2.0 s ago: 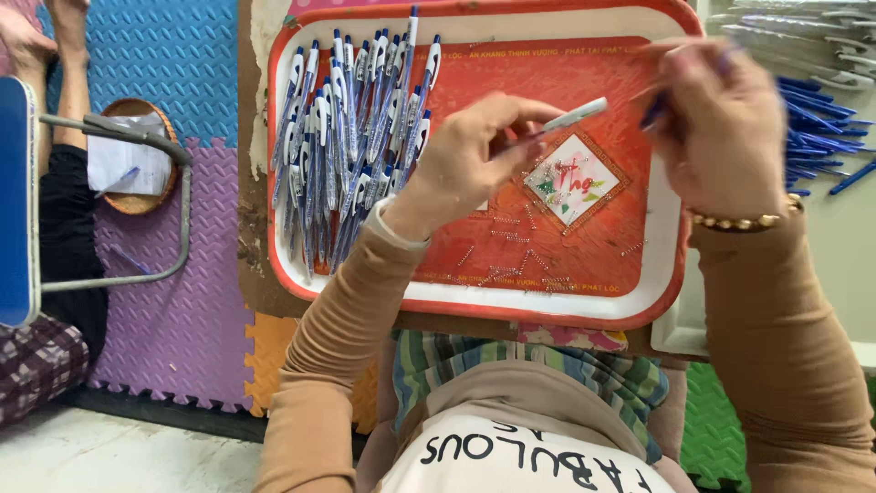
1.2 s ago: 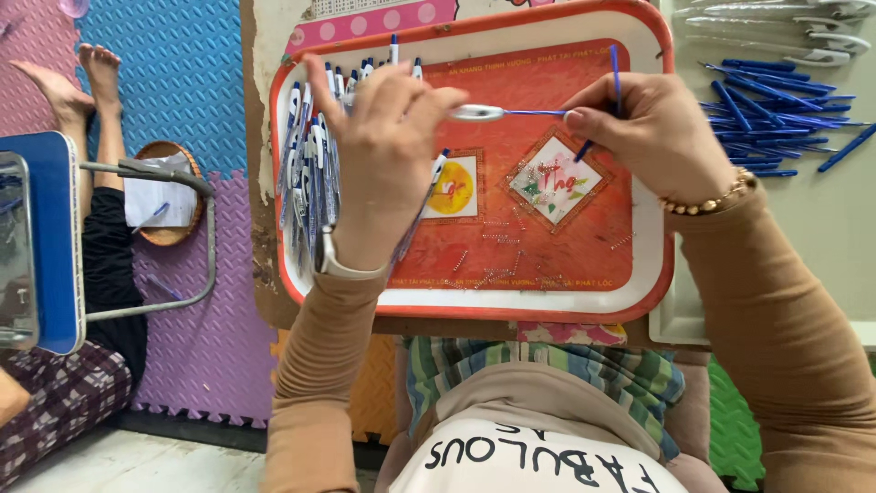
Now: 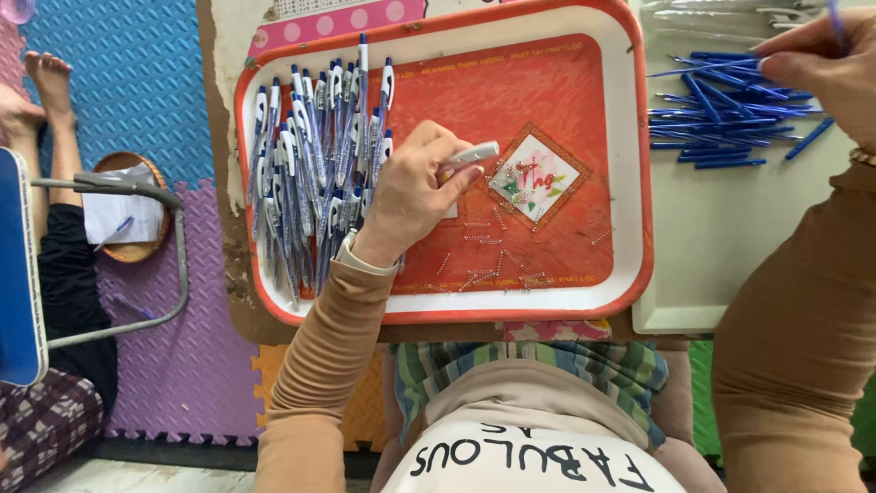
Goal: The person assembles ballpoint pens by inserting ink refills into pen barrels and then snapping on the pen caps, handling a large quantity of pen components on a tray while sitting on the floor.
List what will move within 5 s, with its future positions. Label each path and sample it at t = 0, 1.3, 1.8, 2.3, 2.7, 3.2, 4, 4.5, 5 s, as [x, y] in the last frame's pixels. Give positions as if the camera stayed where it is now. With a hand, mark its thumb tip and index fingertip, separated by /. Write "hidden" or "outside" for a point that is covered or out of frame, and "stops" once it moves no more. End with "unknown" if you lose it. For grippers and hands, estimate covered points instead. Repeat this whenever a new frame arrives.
thin blue ink refill: [836, 25] hidden [716, 8] [660, 59] [609, 106] [580, 122] [595, 109] [610, 124] [607, 111]
ink refill with blue plunger: [719, 66] [701, 59] hidden hidden hidden hidden hidden hidden hidden
clear pen barrel with white clip: [398, 208] [398, 208] [405, 193] [456, 175] [482, 123] [478, 131] [474, 143] [478, 144] [478, 131]
left hand: [479, 170]/[473, 157] [398, 104]/[394, 109] [421, 205]/[397, 200] [457, 174]/[444, 172] [482, 114]/[496, 113] [493, 143]/[505, 105] [501, 150]/[512, 113] [506, 153]/[515, 123] [487, 151]/[510, 114]

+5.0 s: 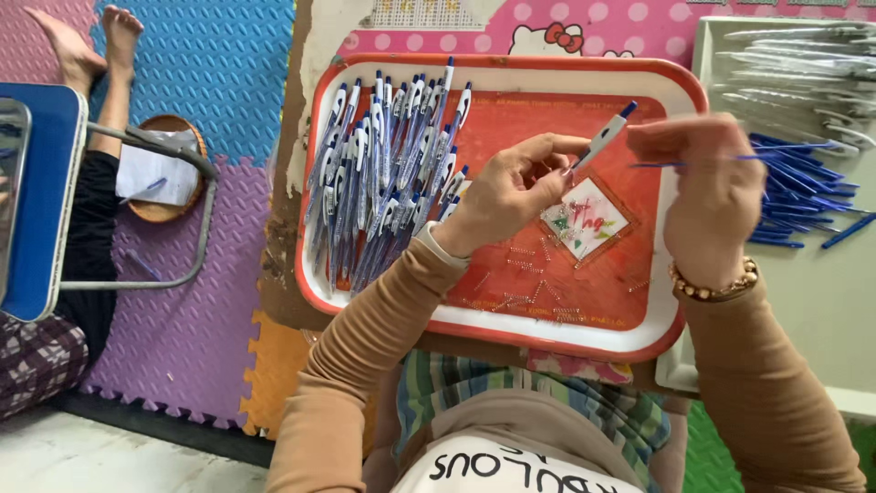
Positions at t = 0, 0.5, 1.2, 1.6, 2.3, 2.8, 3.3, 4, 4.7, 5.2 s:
thin blue ink refill: [698, 162] [722, 153] [709, 139] [691, 139] [719, 133] [730, 140] [667, 176] [591, 221] outside [809, 79]
clear pen barrel with white clip: [586, 156] [598, 165] [572, 163] [556, 153] [493, 124] [543, 176] [549, 177] [571, 193] [811, 59] hidden
ink refill with blue plunger: hidden hidden hidden hidden [609, 148] [629, 161] [714, 143] hidden hidden hidden
left hand: [566, 178]/[594, 148] [584, 175]/[607, 161] [572, 171]/[582, 155] [550, 157]/[563, 147] [493, 127]/[511, 118] [557, 159]/[555, 161] [553, 173]/[559, 171] [570, 180]/[579, 163] [565, 170]/[573, 154] [560, 162]/[571, 149]
right hand: [739, 133]/[651, 140] [664, 130]/[652, 146] [650, 136]/[636, 131] [618, 145]/[609, 141] [631, 155]/[626, 143] [644, 164]/[635, 150] [712, 151]/[717, 140] [593, 187]/[572, 178] [861, 51]/[875, 34] [797, 45]/[803, 40]

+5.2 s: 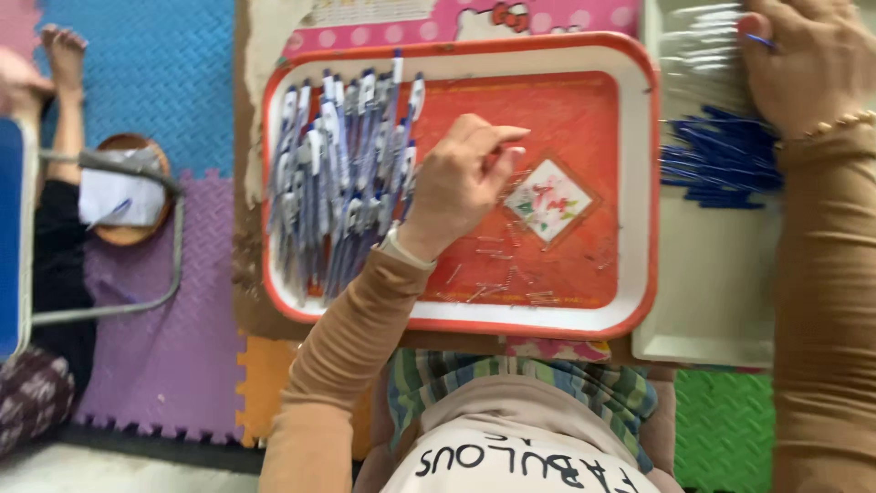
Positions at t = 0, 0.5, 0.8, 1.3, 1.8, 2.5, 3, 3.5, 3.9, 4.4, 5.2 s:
thin blue ink refill: [760, 41] [810, 79] [630, 145] [617, 143] [617, 164] [612, 174] [580, 195] [660, 108] [663, 125] [633, 112] [612, 126]
clear pen barrel with white clip: [394, 105] [396, 92] [406, 94] [529, 156] [525, 154] [527, 160] [528, 156] [515, 153] [530, 159] [508, 141] [482, 129]
left hand: [515, 149]/[525, 134] [407, 99]/[392, 76] [408, 94]/[402, 65] [519, 151]/[535, 110] [529, 167]/[538, 112] [534, 174]/[536, 125] [534, 172]/[532, 129] [523, 162]/[541, 125] [524, 165]/[555, 145] [512, 144]/[519, 135] [512, 139]/[515, 97]
right hand: [744, 8]/[751, 2] [800, 52]/[696, 38] [615, 107]/[572, 142] [558, 141]/[564, 137] [552, 151]/[569, 157] [554, 155]/[566, 164] [549, 162]/[550, 171] [627, 100]/[589, 98] [611, 102]/[603, 107] [588, 120]/[559, 117] [554, 146]/[542, 140]

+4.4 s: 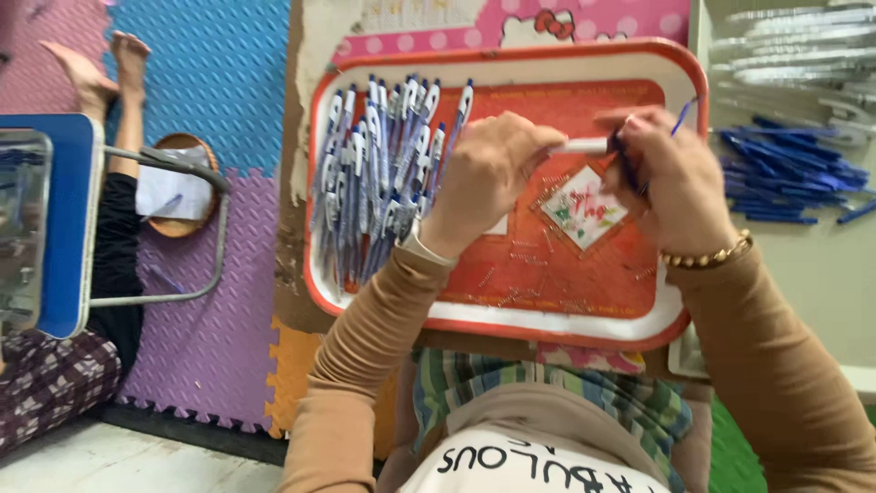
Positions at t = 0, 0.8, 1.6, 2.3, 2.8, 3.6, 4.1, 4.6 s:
thin blue ink refill: [679, 120] [656, 134] [645, 139] [665, 135] [697, 135] outside [867, 58] [868, 59]
clear pen barrel with white clip: [554, 147] [532, 133] [528, 130] [462, 100] [520, 137] [564, 183] [562, 192] [558, 194]
ink refill with blue plunger: hidden hidden hidden [579, 150] [603, 151] [835, 57] [808, 61] [813, 62]
left hand: [553, 150]/[561, 141] [553, 146]/[559, 104] [529, 133]/[538, 113] [453, 98]/[464, 69] [539, 136]/[534, 126] [557, 201]/[555, 193] [555, 208]/[557, 199] [552, 208]/[553, 199]
right hand: [632, 128]/[601, 124] [594, 153]/[582, 147] [584, 161]/[568, 154] [589, 157]/[586, 164] [623, 158]/[618, 159] outside [839, 55]/[840, 49] [817, 72]/[838, 64]

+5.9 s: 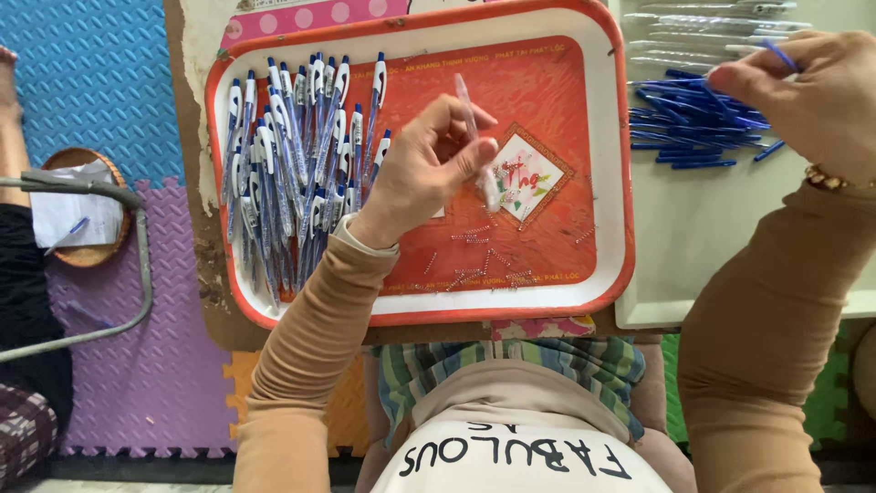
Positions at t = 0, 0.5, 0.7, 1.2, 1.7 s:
thin blue ink refill: [780, 56] [584, 117] [588, 115] [598, 108] [610, 99]
clear pen barrel with white clip: [476, 141] [503, 106] hidden hidden hidden
blue and white ballpoint pen: hidden hidden hidden [291, 116] [452, 57]
left hand: [495, 148]/[490, 134] [468, 128]/[464, 113] [412, 91]/[410, 91] [345, 130]/[326, 117] [444, 113]/[447, 49]
right hand: [707, 70]/[721, 81] [585, 95]/[558, 94] [738, 0]/outside [739, 6]/outside [555, 95]/[569, 81]

